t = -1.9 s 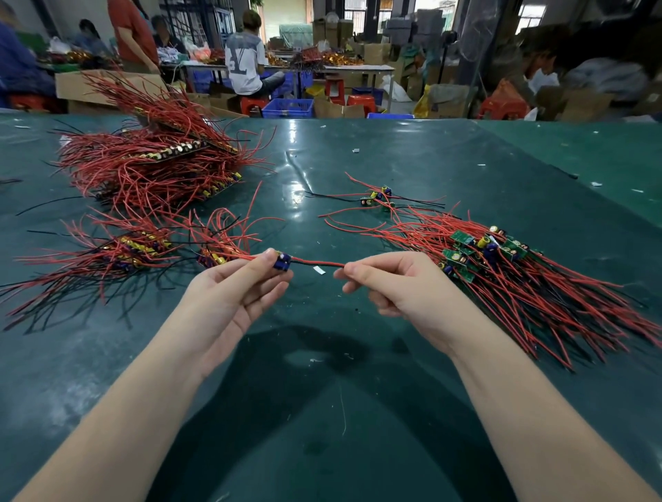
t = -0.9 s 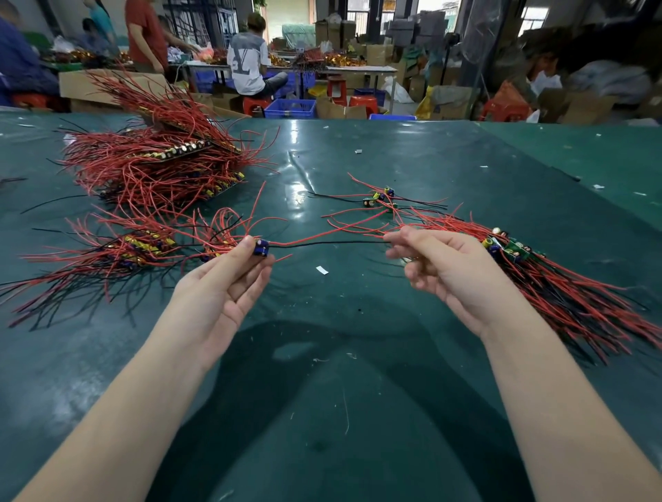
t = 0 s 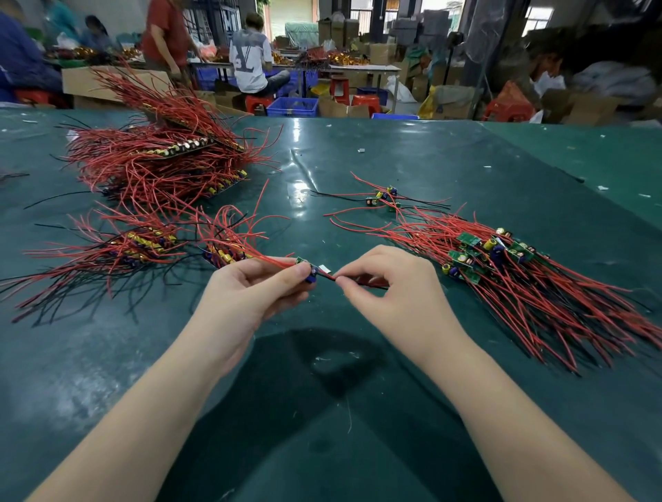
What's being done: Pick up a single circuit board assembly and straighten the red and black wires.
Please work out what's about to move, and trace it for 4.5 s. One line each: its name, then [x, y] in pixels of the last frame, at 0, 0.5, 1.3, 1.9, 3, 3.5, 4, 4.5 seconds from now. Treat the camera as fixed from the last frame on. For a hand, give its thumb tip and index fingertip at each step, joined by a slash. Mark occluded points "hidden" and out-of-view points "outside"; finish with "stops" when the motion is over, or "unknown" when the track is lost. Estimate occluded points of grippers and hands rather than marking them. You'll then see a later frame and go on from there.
small circuit board with red and black wires: [307, 272] [311, 277] [302, 267] [306, 273] [331, 268] [340, 272] [340, 287] [333, 279]
left hand: [302, 270]/[305, 265] [308, 275]/[308, 271] [294, 264]/[303, 265] [300, 270]/[306, 272] [224, 234]/[252, 238] [227, 229]/[249, 230] [233, 226]/[252, 226] [303, 276]/[307, 264]
right hand: [342, 279]/[334, 279] [342, 284]/[338, 289] [349, 271]/[337, 279] [331, 286]/[324, 294] [360, 276]/[356, 296] [366, 280]/[365, 301] [344, 286]/[328, 293] [324, 289]/[324, 280]

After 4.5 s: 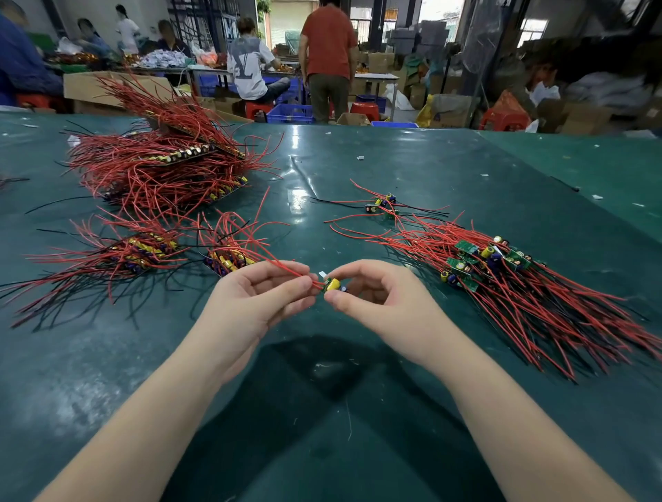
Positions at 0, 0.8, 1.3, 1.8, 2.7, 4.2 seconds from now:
small circuit board with red and black wires: [333, 287] [331, 292] [329, 290] [330, 293] [332, 298] [343, 297]
left hand: [304, 284]/[308, 271] [296, 279]/[301, 261] [290, 267]/[299, 259] [287, 267]/[301, 257] [252, 248]/[263, 243] [256, 245]/[270, 239]
right hand: [324, 296]/[324, 287] [319, 302]/[322, 287] [319, 302]/[319, 288] [321, 304]/[324, 290] [323, 308]/[324, 296] [344, 297]/[330, 306]

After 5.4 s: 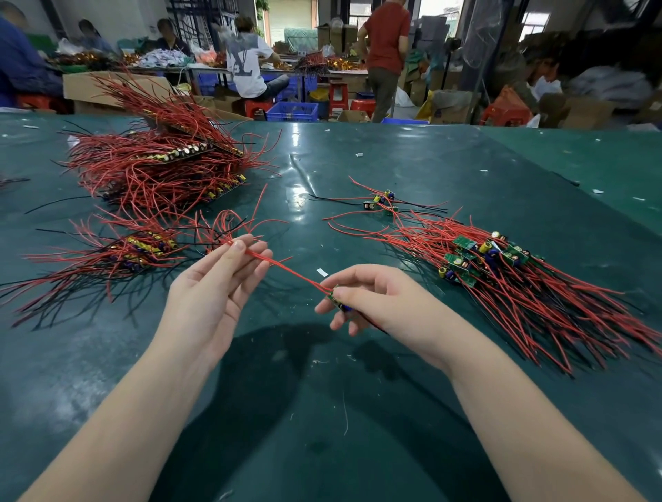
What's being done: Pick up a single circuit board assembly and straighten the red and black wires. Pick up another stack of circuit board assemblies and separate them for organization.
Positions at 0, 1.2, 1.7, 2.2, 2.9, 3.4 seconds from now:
small circuit board with red and black wires: [340, 302] [473, 252] [472, 255] stops
stack of wired circuit boards: [220, 246] [220, 246] [230, 261] [237, 257] [247, 272] [285, 284]
left hand: [239, 243]/[252, 239] [274, 268]/[301, 282] [252, 276]/[252, 261] [285, 283]/[295, 278] [243, 278]/[253, 261] [278, 256]/[280, 250]
right hand: [334, 290]/[320, 291] [471, 256]/[462, 235] [432, 255]/[419, 245] [387, 266]/[371, 262] [379, 274]/[360, 271] [328, 289]/[325, 298]

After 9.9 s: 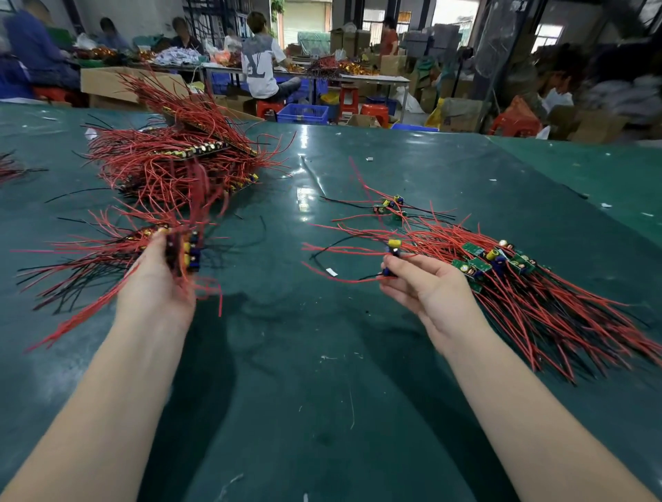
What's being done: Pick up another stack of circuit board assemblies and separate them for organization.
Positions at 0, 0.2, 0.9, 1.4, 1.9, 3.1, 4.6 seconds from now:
small circuit board with red and black wires: [394, 247] [398, 248] [378, 254] [348, 266] [327, 274] [327, 274] [291, 236]
small circuit board with red and black wires: [389, 269] [391, 269] [377, 278] [360, 291] [350, 286] [348, 283] [356, 306]
left hand: [165, 227]/[172, 230] [164, 247]/[181, 238] [153, 259]/[101, 200] [319, 270]/[324, 259] [329, 284]/[333, 268] [327, 284]/[338, 275] [278, 235]/[294, 236]
right hand: [383, 262]/[386, 259] [387, 259]/[389, 258] [370, 267]/[371, 261] [347, 281]/[351, 273] [331, 303]/[337, 287] [346, 300]/[337, 274] [359, 283]/[355, 254]

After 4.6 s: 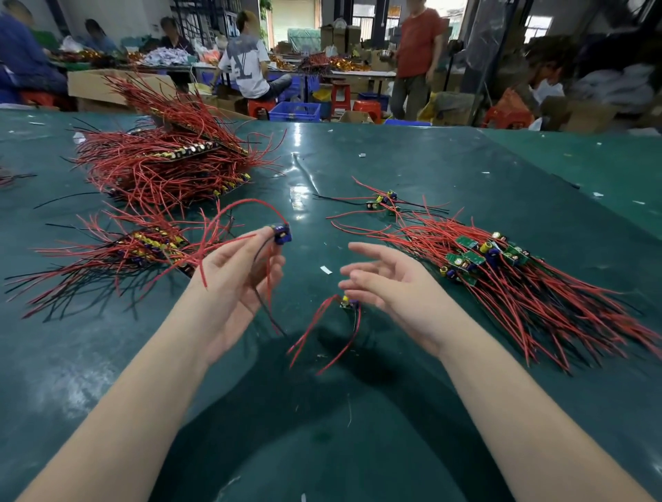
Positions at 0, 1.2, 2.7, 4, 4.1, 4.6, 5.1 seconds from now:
small circuit board with red and black wires: [281, 234] [316, 272] [308, 256] [311, 259] [311, 259] [301, 255] [296, 256]
left hand: [269, 234]/[285, 234] [315, 270]/[318, 262] [299, 258]/[309, 244] [300, 260]/[314, 248] [300, 261]/[313, 248] [288, 254]/[301, 245] [286, 253]/[298, 246]
right hand: [352, 280]/[348, 250] [343, 279]/[331, 270] [362, 248]/[355, 240] [365, 246]/[364, 235] [365, 248]/[364, 238] [374, 242]/[376, 238] [384, 258]/[385, 252]

